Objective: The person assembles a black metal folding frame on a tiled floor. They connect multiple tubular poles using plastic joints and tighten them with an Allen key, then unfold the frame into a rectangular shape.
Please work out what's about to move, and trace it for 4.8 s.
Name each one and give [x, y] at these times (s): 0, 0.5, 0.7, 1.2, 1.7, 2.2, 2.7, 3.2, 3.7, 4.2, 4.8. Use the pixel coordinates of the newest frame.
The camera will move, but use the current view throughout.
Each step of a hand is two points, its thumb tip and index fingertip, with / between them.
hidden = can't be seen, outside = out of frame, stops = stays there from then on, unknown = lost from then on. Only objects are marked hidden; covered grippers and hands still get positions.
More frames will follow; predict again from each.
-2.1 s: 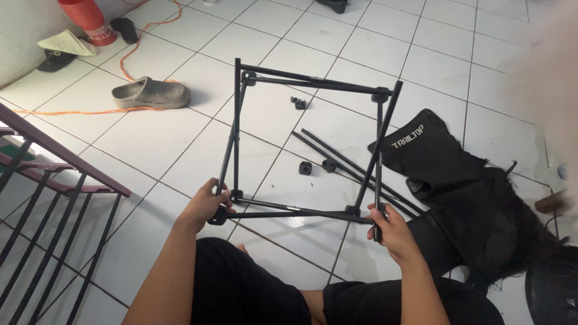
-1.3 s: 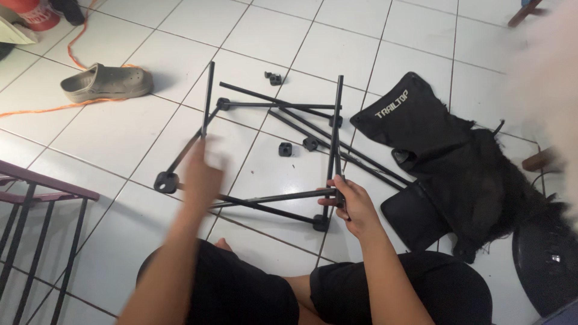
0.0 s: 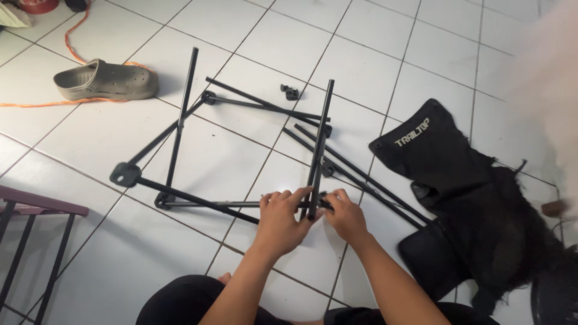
black folding tube frame: [242, 153] [246, 164] [253, 176] [258, 175] [255, 173] [255, 176] [256, 175] [256, 177] [250, 181] stops
black plastic joint: [327, 202] [360, 202] [372, 199] [376, 211] [389, 205] [393, 206] [354, 218] [347, 218] [348, 221] [341, 226] [344, 215]
black screwdriver: hidden hidden hidden [390, 206] [403, 199] [410, 201] [377, 212] [365, 219] [365, 228] [358, 215] [362, 197]
left hand: [322, 211]/[312, 190] [324, 225]/[314, 207] [323, 240]/[323, 216] [314, 231]/[311, 221] [314, 233]/[311, 227] [317, 233]/[315, 228] [321, 231]/[322, 223] [321, 233]/[324, 221] [330, 239]/[331, 217] [331, 243]/[329, 220] [341, 235]/[341, 200]
right hand: [324, 210]/[324, 199] [363, 207]/[360, 194] [379, 198]/[375, 188] [376, 212]/[372, 195] [387, 208]/[385, 192] [392, 205]/[388, 197] [366, 216]/[354, 199] [363, 219]/[353, 200] [362, 217]/[352, 203] [355, 218]/[349, 202] [361, 200]/[356, 201]

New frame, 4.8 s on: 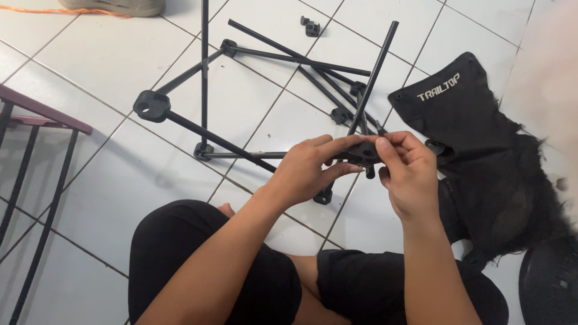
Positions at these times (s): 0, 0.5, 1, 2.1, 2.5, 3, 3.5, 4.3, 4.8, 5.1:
black folding tube frame: [269, 107] [269, 105] [268, 105] [262, 103] [262, 103] [260, 103] [257, 103] [263, 103] stops
black screwdriver: [384, 137] [379, 147] [382, 156] [394, 158] [386, 163] [386, 167] [384, 168] [392, 154] [394, 154] [399, 158]
left hand: [358, 172]/[363, 136] [349, 163]/[358, 135] [357, 164]/[356, 131] [356, 162]/[355, 147] [354, 164]/[355, 150] [352, 167]/[353, 149] [356, 159]/[357, 135] [357, 162]/[365, 131] stops
right hand: [382, 140]/[377, 141] [374, 153]/[371, 143] [364, 167]/[374, 145] [372, 163]/[379, 140] [366, 169]/[370, 145] [366, 170]/[368, 148] [366, 171]/[367, 149] [373, 167]/[386, 133] [375, 165]/[385, 140] [372, 165]/[387, 154]

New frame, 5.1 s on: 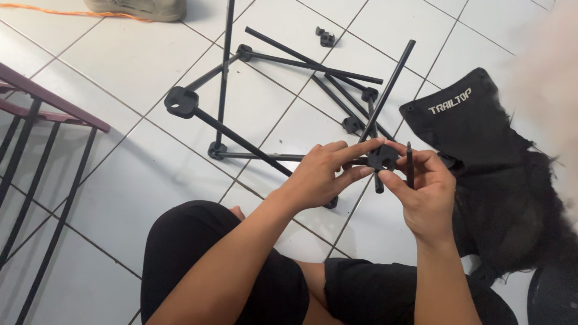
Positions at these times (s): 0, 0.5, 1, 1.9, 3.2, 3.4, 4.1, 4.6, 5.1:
black folding tube frame: [280, 108] [280, 107] [282, 106] [277, 96] [279, 95] [277, 97] [279, 103] [268, 109] [263, 109]
black plastic joint: [383, 158] [367, 143] [363, 138] [334, 110] [371, 109] [388, 100] [424, 74] [404, 82] [404, 85]
black screwdriver: [410, 166] [409, 163] [368, 190] [358, 183] [361, 195] stops
small silver screw: hidden hidden hidden hidden hidden [438, 98] [453, 75] [424, 85] [421, 88]
left hand: [368, 173]/[381, 139] [353, 155]/[368, 126] [351, 154]/[363, 122] [322, 125]/[331, 92] [361, 129]/[365, 89] [376, 119]/[381, 79] [387, 102]/[396, 50] [387, 103]/[403, 49] [391, 101]/[402, 65]
right hand: [382, 173]/[398, 162] [398, 163]/[399, 166] [360, 190]/[366, 189] [352, 182]/[360, 177] [419, 103]/[428, 104] [430, 104]/[446, 100] [447, 84]/[466, 84] [419, 94]/[438, 91] [418, 95]/[437, 92]

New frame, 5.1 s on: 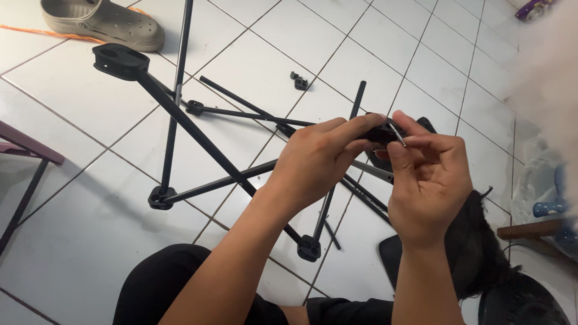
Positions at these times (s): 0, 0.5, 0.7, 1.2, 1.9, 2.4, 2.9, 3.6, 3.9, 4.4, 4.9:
black folding tube frame: [248, 144] [244, 144] [243, 145] [244, 154] [245, 158] [246, 168] [240, 164] [234, 171] [231, 175] stops
small silver screw: [397, 135] [380, 145] [380, 143] [384, 147] [389, 153] [395, 146] [395, 148] [395, 157] stops
left hand: [371, 145]/[380, 115] [370, 145]/[381, 118] [371, 145]/[381, 120] [375, 153]/[385, 130] [382, 157]/[388, 123] [376, 149]/[377, 116] [374, 148]/[374, 117] [373, 142]/[373, 129] [375, 146]/[375, 127] stops
right hand: [395, 142]/[411, 140] [378, 149]/[393, 141] [378, 147]/[392, 140] [382, 150]/[393, 148] [388, 157]/[401, 142] [395, 147]/[405, 144] [392, 152]/[404, 149] [393, 158]/[406, 169] [399, 153]/[402, 167] [397, 156]/[398, 164] [395, 159]/[398, 160]

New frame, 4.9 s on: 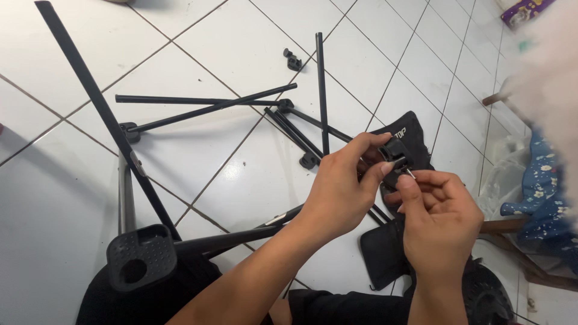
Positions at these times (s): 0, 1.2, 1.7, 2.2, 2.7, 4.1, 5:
black folding tube frame: [228, 176] [223, 183] [209, 180] [209, 171] [211, 173] [221, 169] [246, 169]
black plastic joint: [395, 155] [397, 168] [379, 149] [381, 147] [378, 148] [372, 147] [374, 164]
black screwdriver: [318, 241] [318, 241] [318, 241] [372, 234] [429, 254] [464, 225] [548, 263]
small silver screw: [410, 173] [407, 183] [391, 163] [388, 161] [389, 164] [382, 160] [377, 178]
left hand: [388, 164]/[389, 138] [389, 154]/[388, 159] [371, 135]/[370, 142] [370, 136]/[369, 139] [373, 136]/[364, 144] [372, 138]/[364, 143] [366, 151]/[360, 157]
right hand: [407, 176]/[408, 176] [410, 179]/[410, 188] [326, 237]/[336, 235] [367, 232]/[365, 227] [417, 223]/[428, 214] [418, 219]/[429, 209] [414, 216]/[425, 227]

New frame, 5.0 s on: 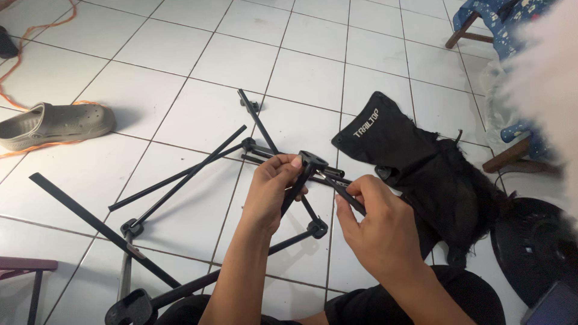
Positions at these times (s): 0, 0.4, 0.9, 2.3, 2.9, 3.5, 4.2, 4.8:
black folding tube frame: [210, 217] [209, 219] [206, 219] [194, 229] [217, 186] [216, 188] [223, 175] [226, 147]
black plastic joint: [312, 162] [312, 163] [312, 164] [303, 174] [287, 189] [259, 223] [203, 209] [175, 166]
black screwdriver: [348, 196] [345, 198] [341, 198] [329, 209] [345, 231] [343, 238] stops
left hand: [298, 157]/[302, 162] [300, 157]/[303, 163] [301, 159]/[304, 164] [294, 170]/[294, 175] [288, 186]/[278, 181] [245, 215]/[259, 207] [180, 196]/[211, 193] [134, 139]/[185, 152]
right hand: [333, 194]/[352, 197] [333, 193]/[348, 193] [331, 194]/[350, 198] [332, 189]/[330, 210] [337, 232]/[342, 236] [280, 217]/[265, 226] [252, 185]/[249, 191] [226, 152]/[227, 151]

